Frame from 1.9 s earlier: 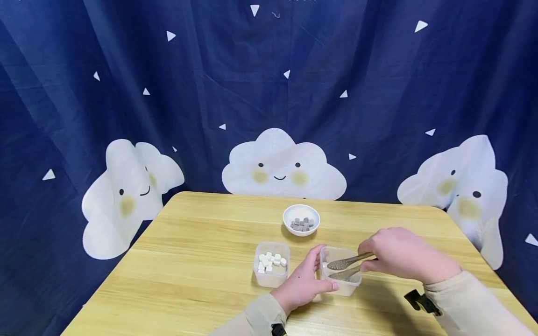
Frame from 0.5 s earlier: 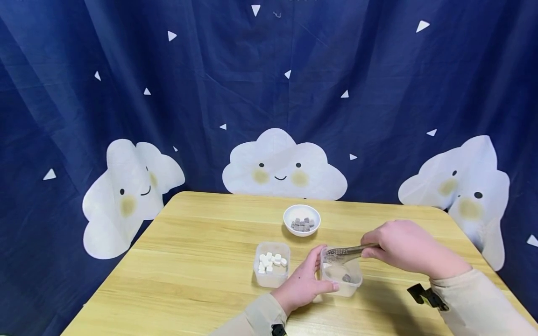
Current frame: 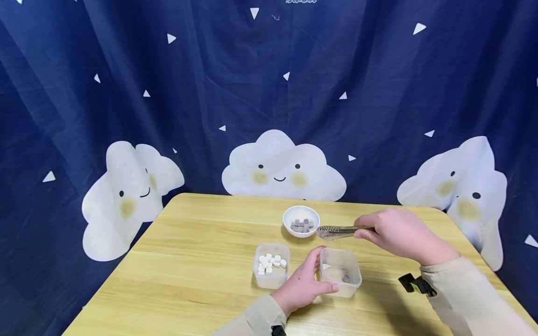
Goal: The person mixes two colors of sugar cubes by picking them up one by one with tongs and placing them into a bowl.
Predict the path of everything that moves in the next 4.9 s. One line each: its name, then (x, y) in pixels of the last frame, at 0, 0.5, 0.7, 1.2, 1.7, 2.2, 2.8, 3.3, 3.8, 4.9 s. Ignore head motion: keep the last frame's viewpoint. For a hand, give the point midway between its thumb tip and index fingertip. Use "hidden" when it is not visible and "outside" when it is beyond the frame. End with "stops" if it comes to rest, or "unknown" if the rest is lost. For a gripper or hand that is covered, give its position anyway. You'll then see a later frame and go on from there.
metal tongs: (340, 231) (332, 219) (330, 220) (331, 221) (335, 227) (346, 239) (350, 255) (350, 264) (349, 268) (334, 227)
gray sugar cube: (322, 233) (316, 220) (314, 221) (312, 224) hidden hidden hidden hidden hidden hidden
gray sugar cube: (346, 279) (346, 279) (346, 279) (346, 279) (346, 279) (346, 279) (346, 279) (344, 278) (343, 277) (315, 229)
right hand: (356, 235) (345, 225) (343, 226) (343, 227) (347, 231) (361, 239) (364, 257) (363, 264) (363, 267) (349, 232)

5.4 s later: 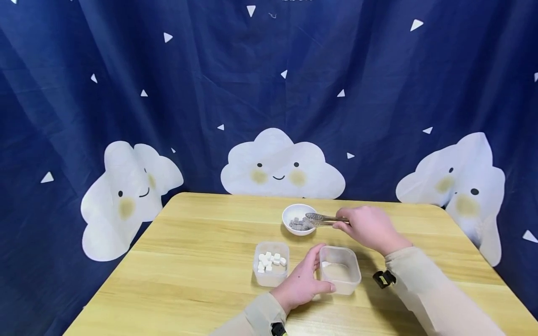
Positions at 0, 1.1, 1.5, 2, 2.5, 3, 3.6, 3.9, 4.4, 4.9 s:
metal tongs: (325, 220) (336, 217) (322, 224) (305, 240) (288, 249) (278, 250) (283, 251) (280, 254) (283, 253) (286, 247)
left hand: (330, 266) (323, 263) (286, 257) (260, 248) (262, 256) stops
right hand: (335, 225) (351, 225) (340, 232) (317, 244) (298, 250) (289, 254) (294, 257) (292, 258) (294, 258) (299, 250)

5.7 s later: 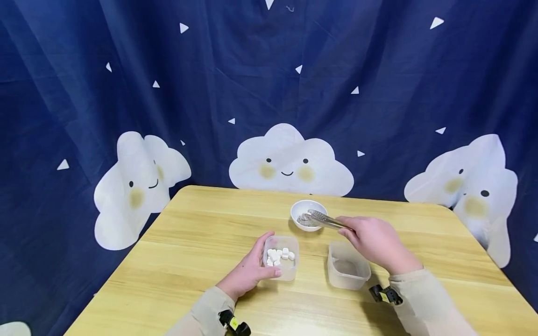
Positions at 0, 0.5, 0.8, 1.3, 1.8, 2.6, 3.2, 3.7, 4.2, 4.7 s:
metal tongs: (326, 220) (332, 223) (333, 221) (304, 241) (293, 249) (292, 251) (308, 231) (328, 218) (331, 217) (320, 222)
white sugar cube: hidden hidden hidden hidden hidden (275, 249) (289, 227) (312, 214) (315, 225) hidden
right hand: (337, 228) (339, 230) (339, 230) (314, 248) (302, 256) (302, 259) (318, 237) (338, 226) (341, 226) (330, 230)

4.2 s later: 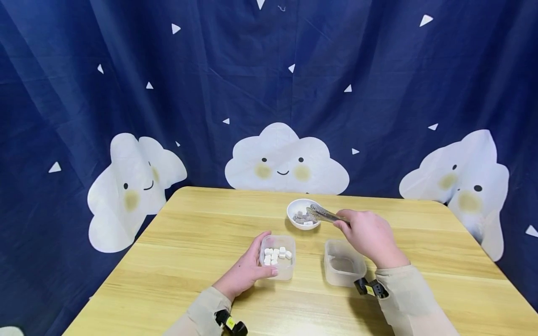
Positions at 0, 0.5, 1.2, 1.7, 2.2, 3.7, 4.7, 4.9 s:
metal tongs: (326, 215) (315, 220) (289, 244) (284, 250) (284, 251) (325, 217) (320, 218) (312, 222)
white sugar cube: hidden hidden hidden hidden (267, 251) (309, 214) hidden hidden
right hand: (335, 224) (325, 228) (299, 252) (294, 258) (294, 258) (336, 225) (331, 225) (322, 230)

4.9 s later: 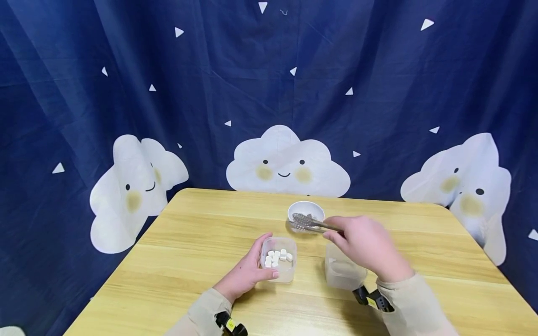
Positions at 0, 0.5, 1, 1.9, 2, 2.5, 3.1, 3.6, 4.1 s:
metal tongs: (313, 224) (293, 247) (288, 255) (288, 255) (288, 255) (292, 241) (318, 216) (324, 220) (327, 217)
white sugar cube: hidden hidden hidden (274, 261) (274, 260) (276, 244) (301, 213) (310, 219) hidden
right hand: (323, 232) (304, 251) (297, 258) (300, 259) (299, 259) (307, 246) (331, 221) (335, 226) (334, 224)

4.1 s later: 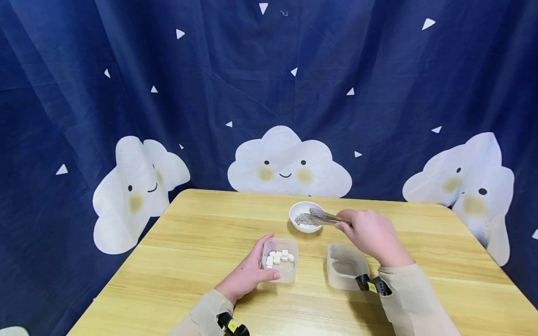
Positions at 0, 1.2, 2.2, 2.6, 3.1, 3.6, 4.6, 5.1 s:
metal tongs: (328, 217) (289, 255) (289, 255) (295, 241) (317, 220) (328, 219) (307, 233) (292, 250)
white sugar cube: (270, 259) (270, 259) (271, 259) (276, 243) (299, 219) (312, 216) hidden hidden
right hand: (335, 225) (299, 257) (300, 258) (308, 244) (328, 228) (338, 227) (319, 239) (303, 255)

